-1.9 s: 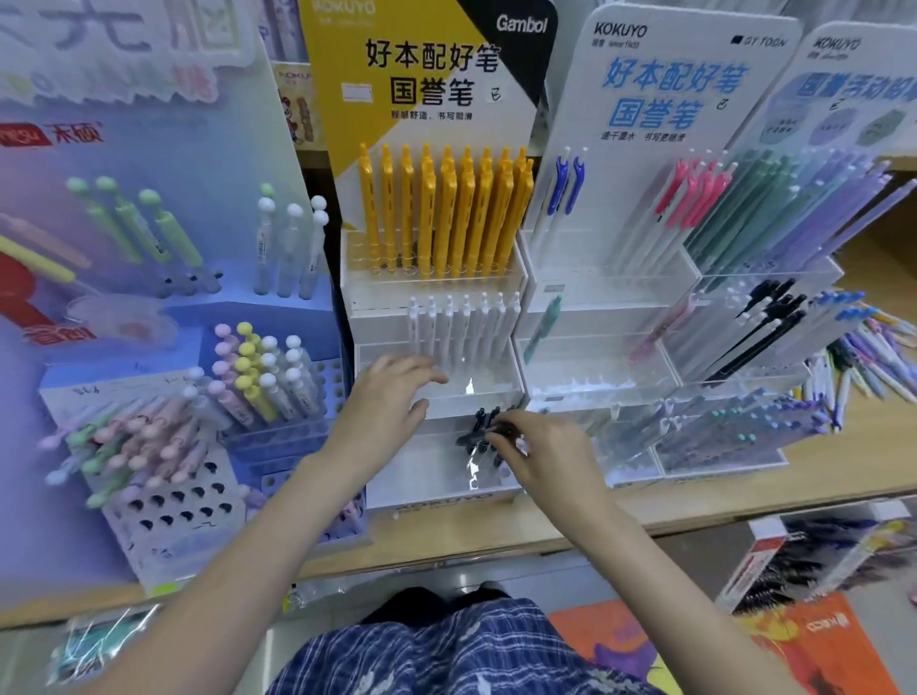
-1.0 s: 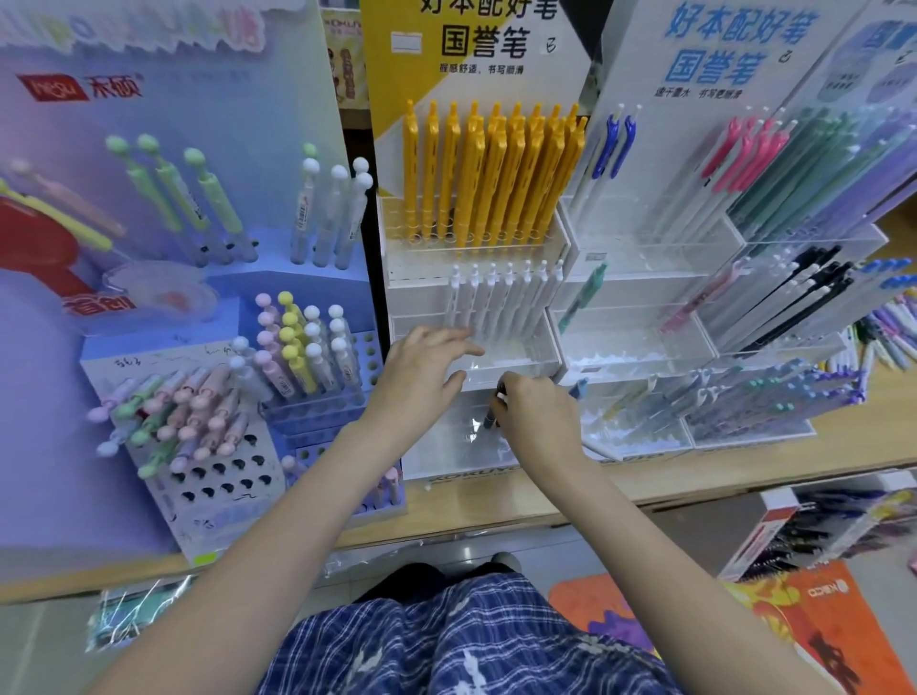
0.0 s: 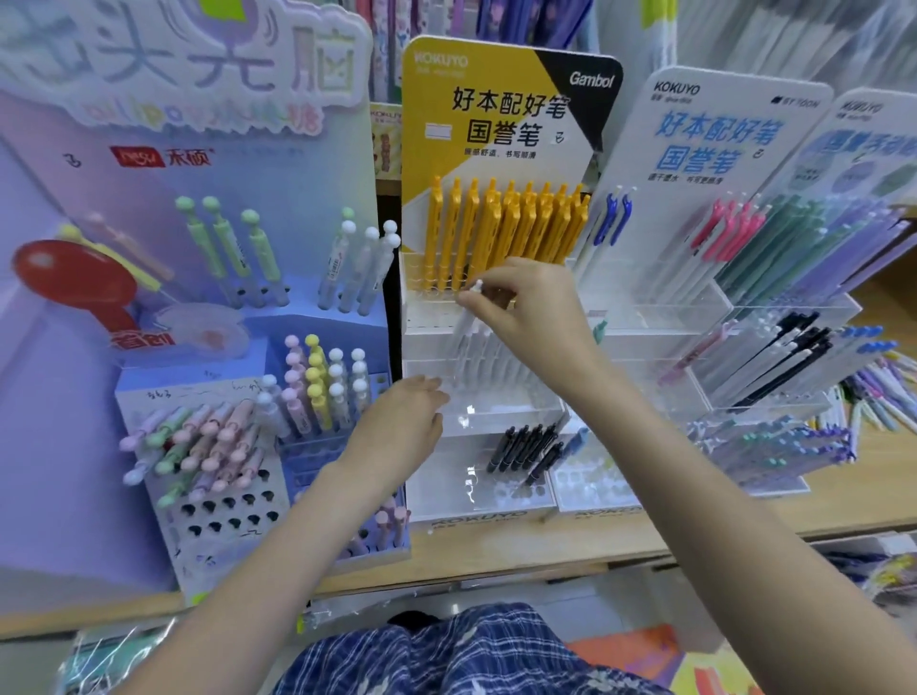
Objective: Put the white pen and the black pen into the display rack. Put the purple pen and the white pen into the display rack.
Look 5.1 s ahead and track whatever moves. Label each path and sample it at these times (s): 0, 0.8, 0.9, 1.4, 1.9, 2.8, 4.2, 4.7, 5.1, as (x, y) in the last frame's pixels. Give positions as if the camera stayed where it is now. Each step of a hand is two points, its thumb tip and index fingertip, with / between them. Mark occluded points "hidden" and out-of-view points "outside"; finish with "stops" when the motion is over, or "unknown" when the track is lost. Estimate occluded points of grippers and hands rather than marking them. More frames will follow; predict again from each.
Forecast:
white pen: (464, 324) (450, 352) (450, 352) hidden hidden hidden hidden hidden hidden
pile of assorted pens: (877, 390) (877, 390) (877, 390) (877, 390) (877, 390) (800, 369) (826, 383) (818, 387) (811, 383)
left hand: (439, 401)/(450, 377) (439, 401)/(452, 379) (448, 385)/(460, 370) (794, 401)/(798, 397) (882, 407)/(867, 405) (782, 364)/(748, 336) (898, 425)/(848, 392) (899, 456)/(866, 424) (879, 436)/(865, 406)
right hand: (455, 281)/(466, 292) (437, 331)/(464, 312) (503, 302)/(515, 302) (909, 430)/(895, 433) (829, 443)/(827, 417) (760, 313)/(742, 305) (884, 362)/(865, 351) outside outside

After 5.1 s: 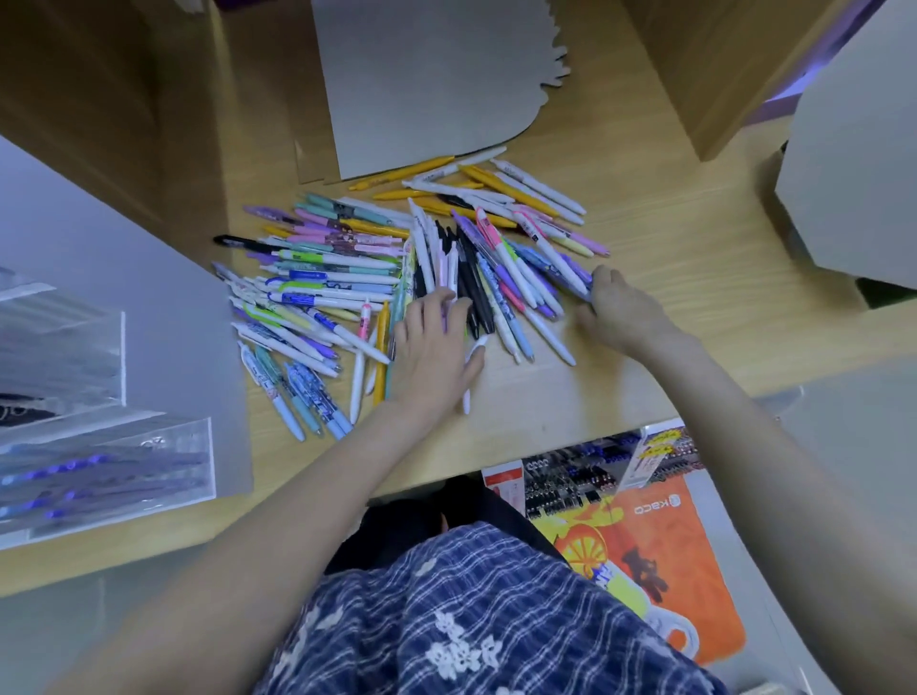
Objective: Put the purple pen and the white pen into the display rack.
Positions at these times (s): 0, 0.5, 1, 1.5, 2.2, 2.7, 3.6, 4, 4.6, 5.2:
pile of assorted pens: (415, 279) (428, 287) (394, 311) stops
white pen with pink clip: hidden hidden (580, 205) (301, 260) outside outside outside outside outside outside
white pen with green clip: hidden hidden (590, 223) (224, 308) hidden outside outside outside outside outside
pale blue patterned pen: (562, 265) (627, 293) (612, 290) (399, 149) outside outside outside hidden outside outside
pale blue patterned pen: (552, 274) (617, 300) (586, 289) (406, 235) hidden hidden hidden hidden hidden hidden
purple pen: (576, 268) (645, 287) (629, 276) (425, 187) hidden hidden outside hidden outside outside
light blue patterned pen: hidden hidden hidden (228, 392) outside outside outside outside outside outside
purple pen: hidden hidden hidden (209, 478) outside outside hidden hidden hidden outside
white pen with pink clip: hidden hidden hidden (185, 425) outside outside hidden hidden hidden hidden
left hand: (469, 356)/(456, 313) (514, 258)/(551, 237) (523, 204)/(533, 200) (275, 344)/(285, 361) outside outside outside outside outside outside
right hand: (581, 302)/(596, 286) (641, 323)/(651, 317) (599, 320)/(638, 316) (365, 245)/(354, 254) outside outside outside outside outside outside

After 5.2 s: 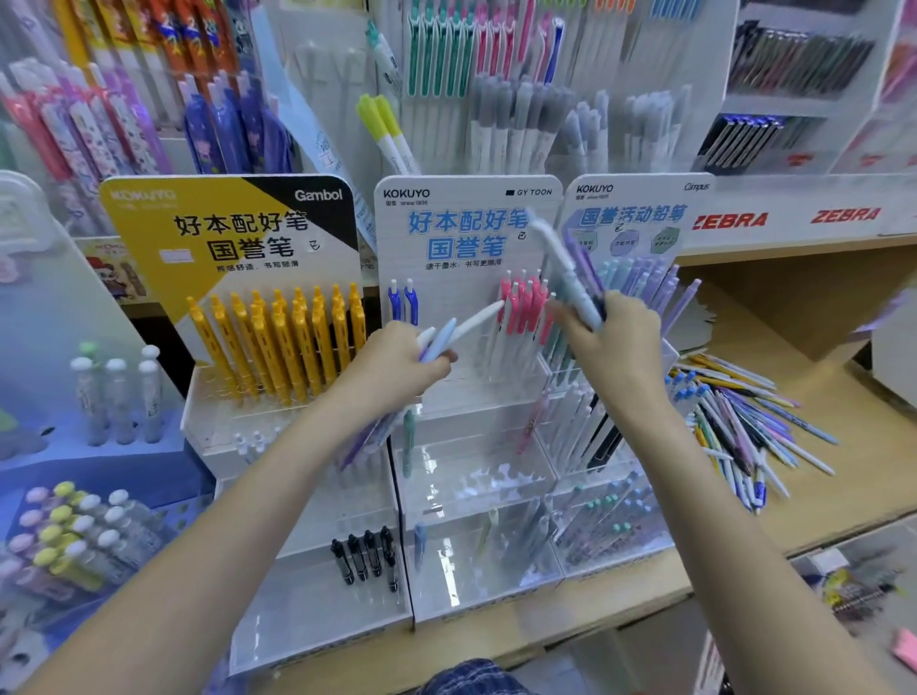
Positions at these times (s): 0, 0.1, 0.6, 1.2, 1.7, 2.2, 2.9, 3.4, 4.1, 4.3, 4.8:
white pen with green clip: (461, 328) (483, 334) (507, 310) (462, 357) (492, 332) (469, 314) (458, 315) stops
pale blue patterned pen: (563, 268) (559, 255) (626, 260) (474, 265) (533, 264) (464, 239) (453, 273) (424, 318) (393, 410) (383, 430) (475, 464)
pale blue patterned pen: hidden hidden hidden hidden hidden hidden hidden hidden (419, 349) (384, 364) (544, 427)
purple pen: (585, 265) (574, 266) (535, 263) (488, 258) (564, 270) (501, 238) (473, 278) (499, 325) (414, 316) (381, 339) (546, 384)
light blue patterned pen: (436, 344) (450, 350) (395, 342) (370, 324) (378, 384) (380, 381) (378, 369) (339, 334) (297, 368) (297, 351) (374, 452)
purple pen: (365, 440) (374, 433) (404, 397) (330, 389) hidden hidden hidden (346, 400) (287, 441) (229, 471) hidden
white pen with pink clip: hidden hidden (383, 354) (366, 287) (370, 378) (374, 376) (370, 363) (326, 349) (277, 383) (272, 343) (359, 448)
left hand: (455, 353)/(436, 370) (479, 360)/(469, 369) (444, 296)/(445, 303) (421, 302)/(427, 299) (387, 387)/(387, 378) (376, 385)/(366, 396) (383, 374)/(371, 386) (383, 275)/(387, 293) (371, 325)/(356, 332) (343, 348)/(339, 353) (387, 451)/(396, 449)
right hand: (547, 299)/(567, 324) (522, 298)/(528, 316) (572, 312)/(575, 320) (461, 336)/(476, 332) (509, 312)/(530, 320) (469, 274)/(490, 282) (447, 304)/(478, 319) (451, 366)/(497, 384) (370, 383)/(395, 387) (372, 388)/(401, 406) (494, 439)/(512, 454)

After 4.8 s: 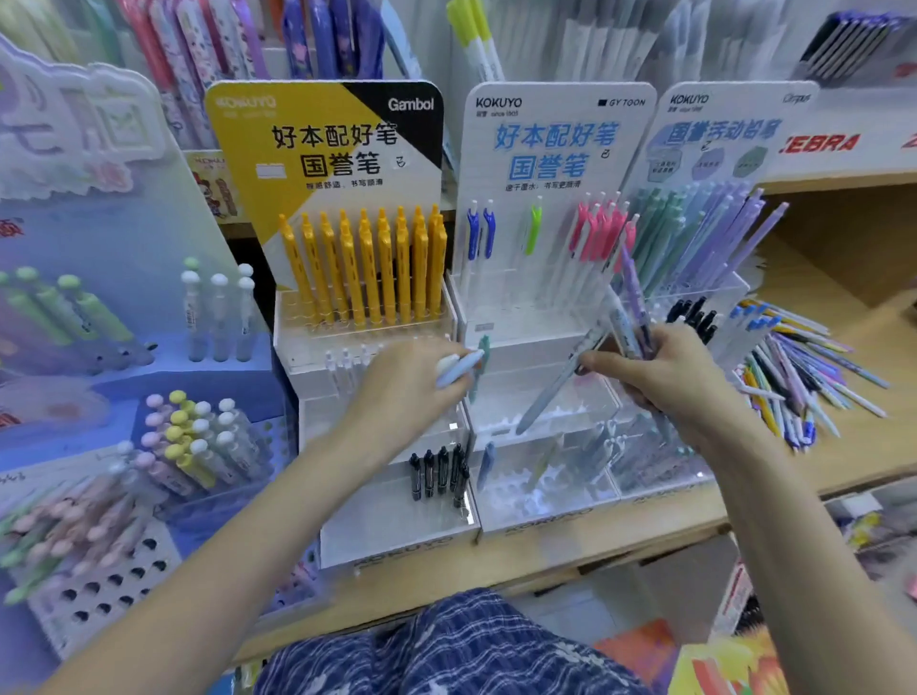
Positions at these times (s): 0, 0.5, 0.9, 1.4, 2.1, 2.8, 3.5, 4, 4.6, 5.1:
pale blue patterned pen: (560, 380) (643, 474) (608, 474) (611, 470) stops
pale blue patterned pen: (630, 344) (698, 458) (624, 459) (624, 422) (581, 421) (623, 467) hidden hidden (601, 457) (601, 457)
purple pen: (635, 301) (704, 439) (629, 451) (630, 385) (631, 352) (652, 465) (606, 414) (556, 413) (568, 303) (554, 339)
light blue patterned pen: (458, 370) (503, 426) (502, 420) (537, 376) (535, 344) (507, 410) (540, 362) (503, 325) (449, 316) (449, 333)
white pen with pink clip: (444, 365) (441, 405) (439, 431) (518, 369) (513, 336) (430, 417) (524, 356) (480, 319) (439, 313) (440, 328)
left hand: (472, 368)/(478, 367) (503, 426)/(501, 427) (496, 419)/(490, 426) (569, 390)/(568, 382) (567, 355)/(577, 351) (503, 411)/(497, 398) (570, 371)/(560, 381) (545, 335)/(536, 340) (453, 318)/(459, 308) (453, 337)/(464, 312)
right hand: (577, 357)/(597, 370) (663, 462)/(709, 493) (624, 474)/(635, 487) (599, 404)/(577, 422) (585, 400)/(589, 408) (621, 477)/(627, 485) (615, 410)/(587, 419) (549, 393)/(545, 379) (582, 291)/(609, 230) (560, 330)/(566, 326)

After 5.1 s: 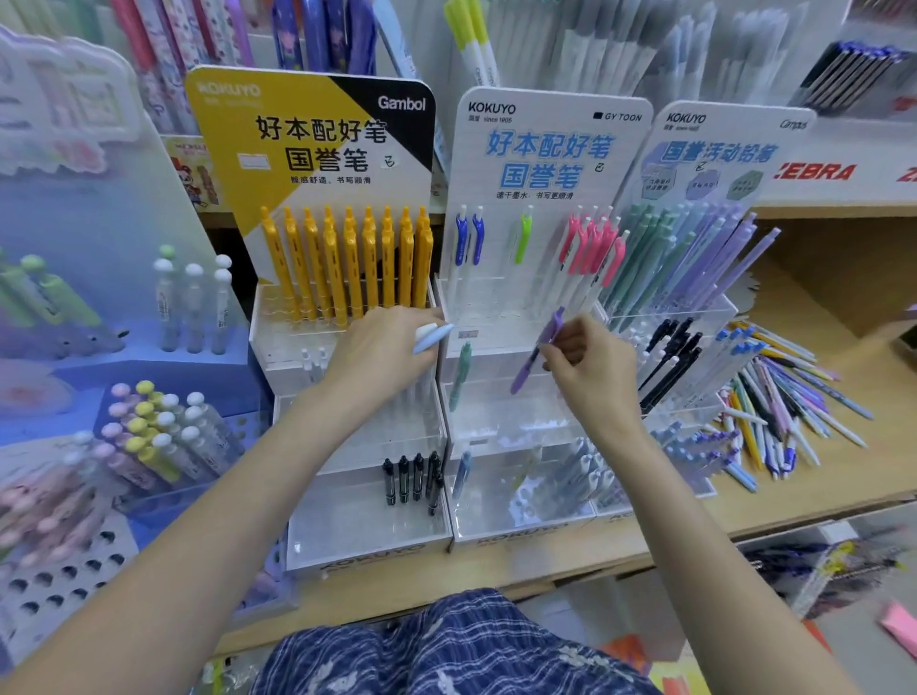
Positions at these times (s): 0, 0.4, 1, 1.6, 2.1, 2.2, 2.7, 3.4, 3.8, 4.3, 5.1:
purple pen: (537, 351) (529, 365) (530, 378) stops
light blue patterned pen: (431, 338) (434, 339) (469, 357) (452, 378) (458, 388) (458, 375) (491, 430) (503, 469) (516, 452) (475, 471) (473, 449)
purple pen: hidden hidden (382, 451) (395, 689) stops
white pen with pink clip: (423, 332) (368, 370) (455, 348) (426, 331) (401, 333) (400, 335) (371, 418) (336, 520) (350, 522) (346, 576) (380, 578)
left hand: (435, 343)/(448, 318) (437, 342)/(445, 314) (508, 373)/(488, 303) (450, 326)/(462, 354) (432, 327)/(444, 348) (438, 339)/(444, 355) (451, 397)/(456, 391) (374, 511)/(385, 511) (381, 515)/(390, 513) (379, 559)/(389, 557) (405, 565)/(418, 561)
right hand: (545, 342)/(550, 339) (535, 363)/(541, 366) (494, 338)/(489, 331) (513, 354)/(512, 346) (511, 352)/(508, 351) (518, 340)/(515, 340) (504, 434)/(502, 422) (489, 473)/(491, 481) (496, 459)/(503, 476) (470, 471)/(483, 495) (470, 469)/(477, 479)

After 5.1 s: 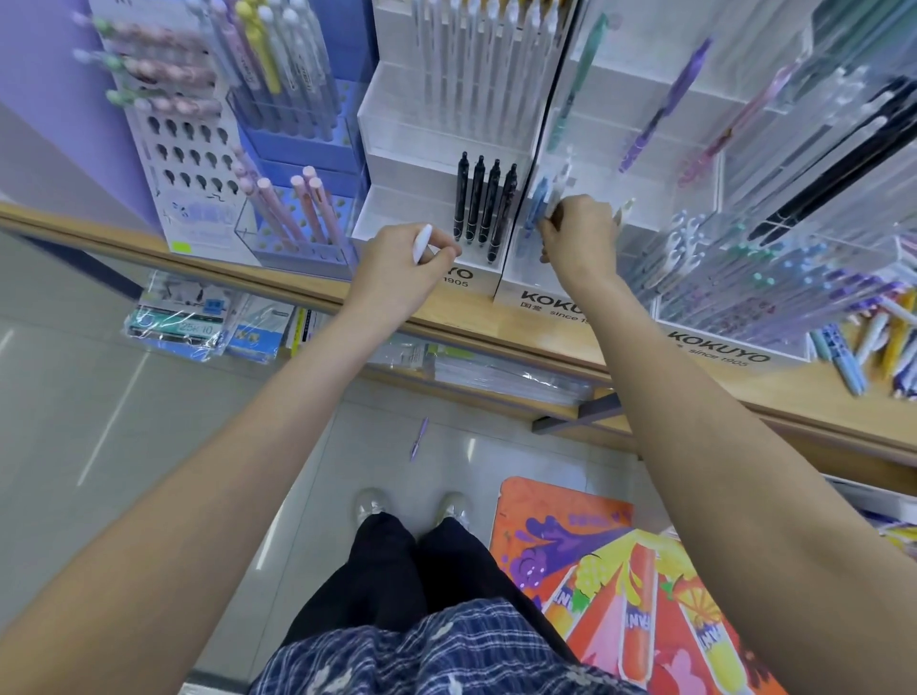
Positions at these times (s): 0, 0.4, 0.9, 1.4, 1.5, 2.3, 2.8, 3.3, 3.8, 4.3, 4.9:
light blue patterned pen: (556, 195) (554, 201) (548, 222) stops
purple pen: (418, 438) (418, 438) (418, 438) (418, 438) (415, 438) (338, 407) (572, 285) (714, 160) (706, 106) (680, 117) (695, 69)
white pen with pink clip: (421, 245) (414, 261) (334, 383) (337, 456) (343, 456) (256, 399) (411, 283) (523, 143) (498, 147) (499, 147) (616, 78)
left hand: (447, 244)/(460, 250) (442, 259)/(452, 266) (356, 378)/(358, 385) (342, 432)/(348, 433) (346, 435)/(353, 437) (297, 369)/(297, 350) (478, 294)/(478, 284) (548, 149)/(565, 143) (552, 157)/(560, 155) (549, 150)/(548, 150) (562, 89)/(572, 82)
right hand: (544, 218)/(547, 235) (548, 232)/(543, 247) (422, 392)/(426, 395) (402, 444)/(412, 450) (406, 443)/(411, 450) (351, 437)/(349, 425) (623, 282)/(618, 284) (779, 148)/(776, 154) (733, 84)/(731, 90) (684, 122)/(690, 111) (723, 75)/(727, 53)

